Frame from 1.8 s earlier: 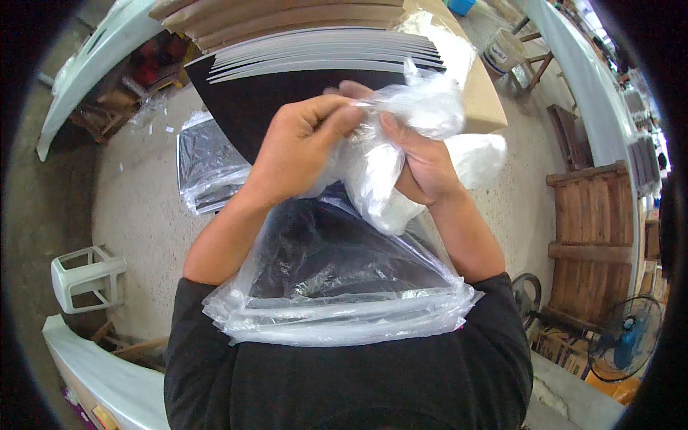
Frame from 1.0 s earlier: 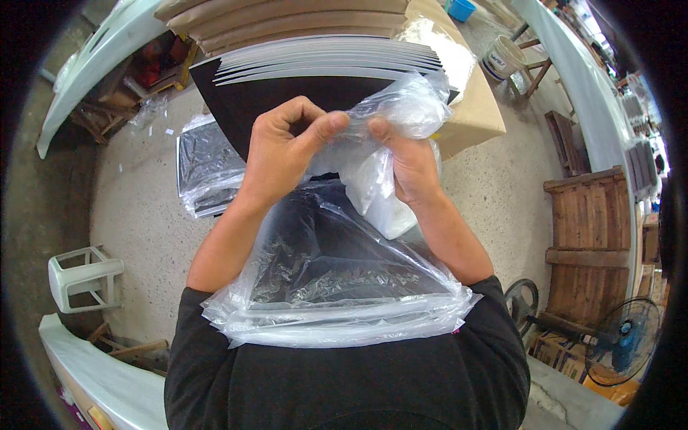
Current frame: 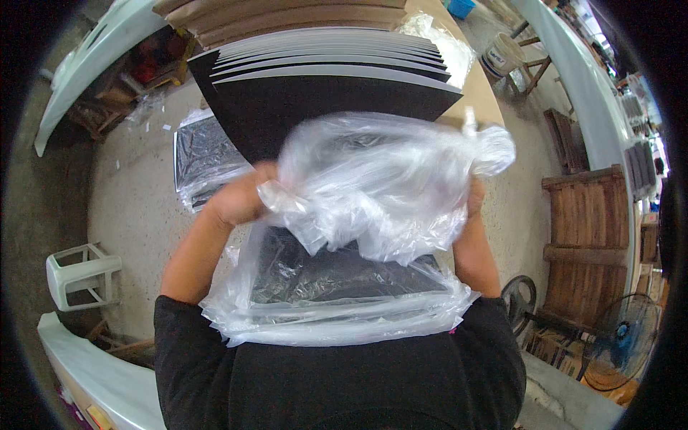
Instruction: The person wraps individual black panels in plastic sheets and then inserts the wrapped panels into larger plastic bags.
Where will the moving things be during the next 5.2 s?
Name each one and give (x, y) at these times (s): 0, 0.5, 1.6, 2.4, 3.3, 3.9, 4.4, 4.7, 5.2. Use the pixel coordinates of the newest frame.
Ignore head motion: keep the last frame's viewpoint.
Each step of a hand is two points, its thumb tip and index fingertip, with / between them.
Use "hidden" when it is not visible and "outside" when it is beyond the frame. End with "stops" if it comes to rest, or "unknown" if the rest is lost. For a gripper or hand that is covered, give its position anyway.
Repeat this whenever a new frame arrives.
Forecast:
bunch of clear plastic bags: (489, 150) (472, 155) (411, 175) (395, 166) (440, 118) (423, 106) (420, 107) (426, 107) (462, 144)
clear plastic bag: (371, 188) (331, 137) (343, 193) (328, 200) (322, 258) stops
black panel with white back: (323, 107) (319, 138) (343, 196) (328, 202) (331, 244) stops
black panel with white back: hidden hidden (333, 131) (308, 102) (296, 98) stops
left hand: (287, 174)/(298, 174) (226, 130)/(230, 106) (277, 197)/(277, 186) (321, 201)/(326, 140) (343, 129)/(340, 134) (350, 116)/(344, 118) (355, 119)/(353, 118) (341, 110)/(344, 114) (329, 191)/(331, 195)
right hand: (451, 172)/(426, 155) (451, 113)/(450, 90) (398, 179)/(396, 170) (391, 187)/(375, 165) (386, 116)/(386, 98) (378, 109)/(383, 104) (392, 109)/(392, 100) (395, 105)/(383, 101) (419, 192)/(414, 179)

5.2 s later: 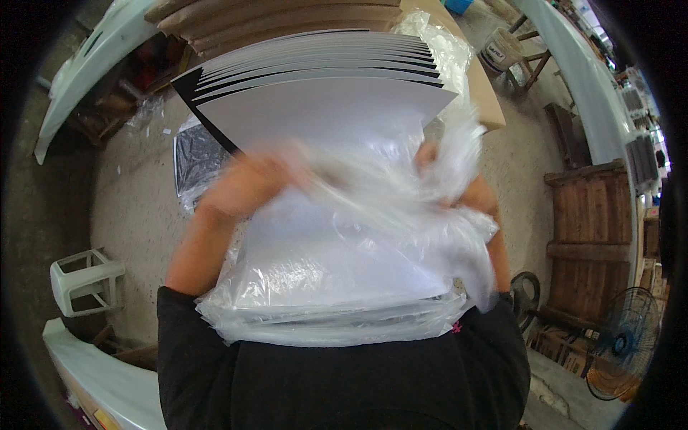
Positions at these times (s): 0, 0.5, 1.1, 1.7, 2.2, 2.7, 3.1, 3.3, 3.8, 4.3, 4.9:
bunch of clear plastic bags: (460, 145) (467, 158) (453, 179) (483, 170) (406, 153) (506, 158) (458, 117) (457, 165) (385, 152) (406, 123) (409, 109)
clear plastic bag: (392, 199) (360, 215) (326, 179) (340, 234) (338, 226) (335, 130) (315, 127) (342, 190) (336, 243) (328, 265) (328, 265)
black panel with white back: (323, 118) (323, 118) (324, 152) (342, 207) (338, 220) (334, 132) (316, 121) (342, 190) (336, 238) (328, 260) (328, 260)
left hand: (325, 197)/(329, 200) (287, 151)/(292, 172) (232, 179)/(230, 162) (223, 231)/(244, 212) (274, 184)/(277, 185) (240, 167)/(238, 157) (259, 118)/(254, 71) (257, 238)/(273, 214) (346, 206)/(344, 180) (376, 153)/(362, 117) (346, 123)/(346, 117)
right hand: (418, 195)/(412, 182) (440, 191)/(422, 178) (446, 147)/(451, 131) (460, 197)/(452, 176) (388, 173)/(384, 163) (514, 128)/(497, 111) (408, 139)/(415, 112) (425, 164)/(435, 144) (358, 167)/(345, 132) (423, 122)/(389, 54) (364, 114)/(364, 101)

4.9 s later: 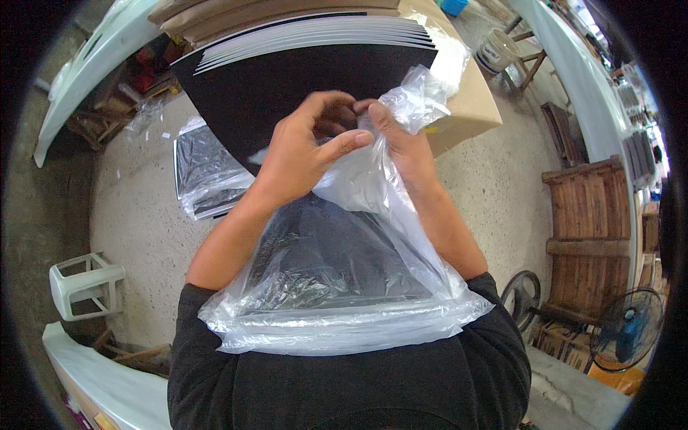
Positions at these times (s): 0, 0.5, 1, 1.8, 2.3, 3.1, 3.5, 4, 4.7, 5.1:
bunch of clear plastic bags: (411, 107) (407, 89) (439, 106) (511, 154) (466, 188) (437, 199) (408, 152) (399, 158) (431, 139) (392, 96)
clear plastic bag: (365, 177) (361, 158) (352, 165) (322, 152) (308, 152) (331, 193) (334, 246) (341, 277) stops
black panel with white back: (296, 91) (296, 91) (296, 91) (296, 91) (299, 122) (331, 198) (337, 241) (341, 272) stops
black panel with white back: hidden hidden hidden hidden hidden (322, 116) (322, 116) (322, 107) (300, 75) (300, 75)
left hand: (350, 121)/(349, 116) (331, 103)/(334, 111) (346, 162)/(344, 156) (155, 210)/(205, 145) (211, 147)/(204, 124) (273, 192)/(278, 193) (265, 176)/(254, 162) (282, 167)/(257, 158) (313, 139)/(304, 120) (331, 105)/(326, 103)
right hand: (367, 112)/(366, 100) (373, 104)/(374, 91) (419, 136)/(405, 107) (455, 144)/(472, 129) (445, 139)/(451, 128) (419, 182)/(408, 174) (379, 156)/(388, 151) (369, 155)/(375, 144) (432, 100)/(404, 69) (367, 94)/(349, 91)

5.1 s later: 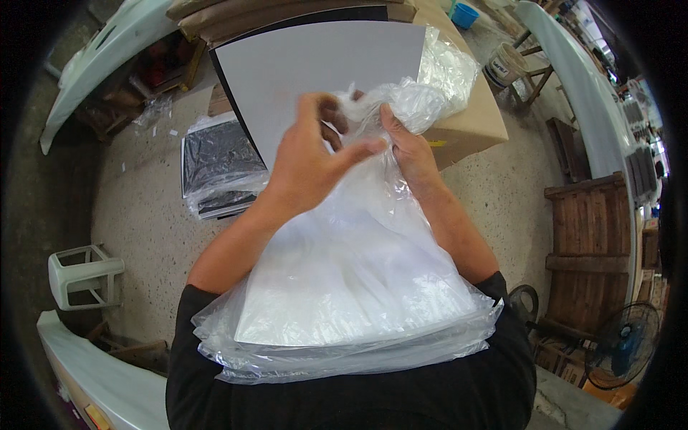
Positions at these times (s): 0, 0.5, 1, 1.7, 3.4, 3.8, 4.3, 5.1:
bunch of clear plastic bags: (406, 110) (409, 107) (414, 103) (450, 148) (429, 194) (432, 195) (486, 157) (390, 119)
clear plastic bag: (365, 177) (367, 171) (371, 153) (372, 154) (337, 264) (337, 283) (352, 272) (352, 272)
black panel with white back: (317, 86) (317, 86) (317, 86) (317, 86) (337, 254) (338, 279) (351, 267) (351, 267)
left hand: (348, 116)/(342, 113) (350, 123)/(351, 133) (338, 109)/(336, 117) (274, 157)/(291, 167) (258, 200)/(272, 199) (274, 218)/(275, 223) (239, 180)/(239, 178) (363, 211)/(363, 196)
right hand: (383, 107)/(364, 102) (380, 115)/(369, 103) (386, 107)/(376, 97) (447, 147)/(431, 143) (414, 216)/(410, 208) (416, 217)/(412, 209) (538, 141)/(543, 129) (420, 91)/(405, 79)

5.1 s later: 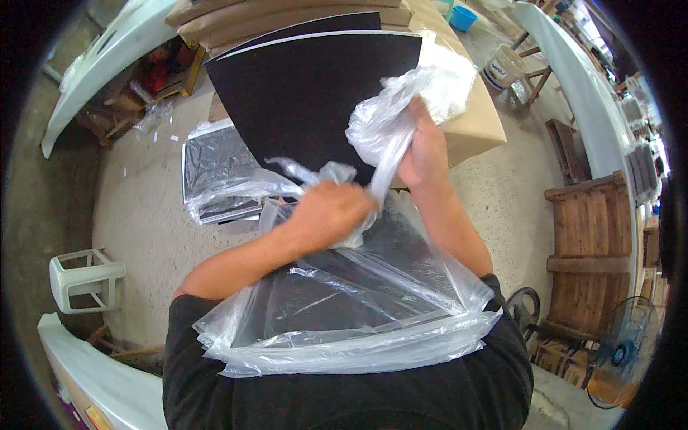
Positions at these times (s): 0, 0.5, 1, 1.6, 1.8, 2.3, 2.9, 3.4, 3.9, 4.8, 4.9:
bunch of clear plastic bags: (387, 124) (469, 125) (372, 111) (374, 140) (408, 112) (400, 109) (400, 111) (406, 108) (404, 109) (437, 127) (446, 126)
clear plastic bag: (328, 188) (334, 204) (325, 199) (238, 129) (281, 121) (314, 173) (306, 164) (298, 154) (297, 155) (346, 187) (348, 187)
left hand: (362, 215)/(362, 200) (348, 197)/(346, 187) (354, 137)/(345, 118) (321, 135)/(313, 110) (362, 182)/(366, 157) (371, 140)/(364, 121) (353, 114)/(348, 128) (353, 121)/(352, 130) (351, 118)/(348, 131) (358, 118)/(360, 125) (359, 126)/(360, 128)
right hand: (416, 95)/(402, 84) (508, 118)/(508, 113) (380, 120)/(373, 110) (352, 159)/(349, 137) (378, 107)/(375, 99) (388, 138)/(386, 110) (387, 130)/(383, 113) (391, 126)/(395, 103) (403, 129)/(390, 113) (412, 135)/(412, 123) (420, 130)/(421, 117)

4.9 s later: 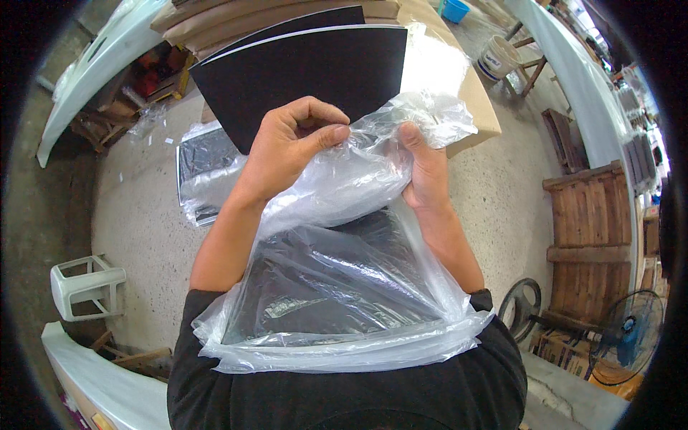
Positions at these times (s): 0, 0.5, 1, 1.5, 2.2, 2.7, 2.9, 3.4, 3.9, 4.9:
bunch of clear plastic bags: (432, 118) (423, 120) (429, 140) (451, 146) (398, 155) (431, 194) (481, 134) (416, 216) (367, 147) (367, 111)
clear plastic bag: (328, 188) (331, 178) (336, 183) (356, 184) (326, 117) (322, 184) (316, 145) (331, 187) (337, 276) (337, 276)
black panel with white back: (306, 81) (306, 81) (306, 81) (306, 81) (306, 81) (323, 143) (317, 147) (331, 190) (336, 268) (336, 268)
left hand: (340, 124)/(342, 125) (336, 118)/(333, 129) (328, 123)/(333, 144) (266, 144)/(290, 147) (227, 128)/(231, 95) (231, 184)/(231, 162) (225, 154)/(230, 130) (272, 199)/(275, 195) (347, 114)/(345, 114) (337, 131)/(320, 103)
right hand: (405, 124)/(406, 110) (390, 126)/(389, 119) (394, 154)/(399, 144) (436, 169)/(416, 169) (431, 103)/(414, 76) (438, 143)/(437, 132) (446, 122)/(444, 103) (387, 183)/(381, 181) (390, 83)/(344, 67) (355, 101)/(332, 94)

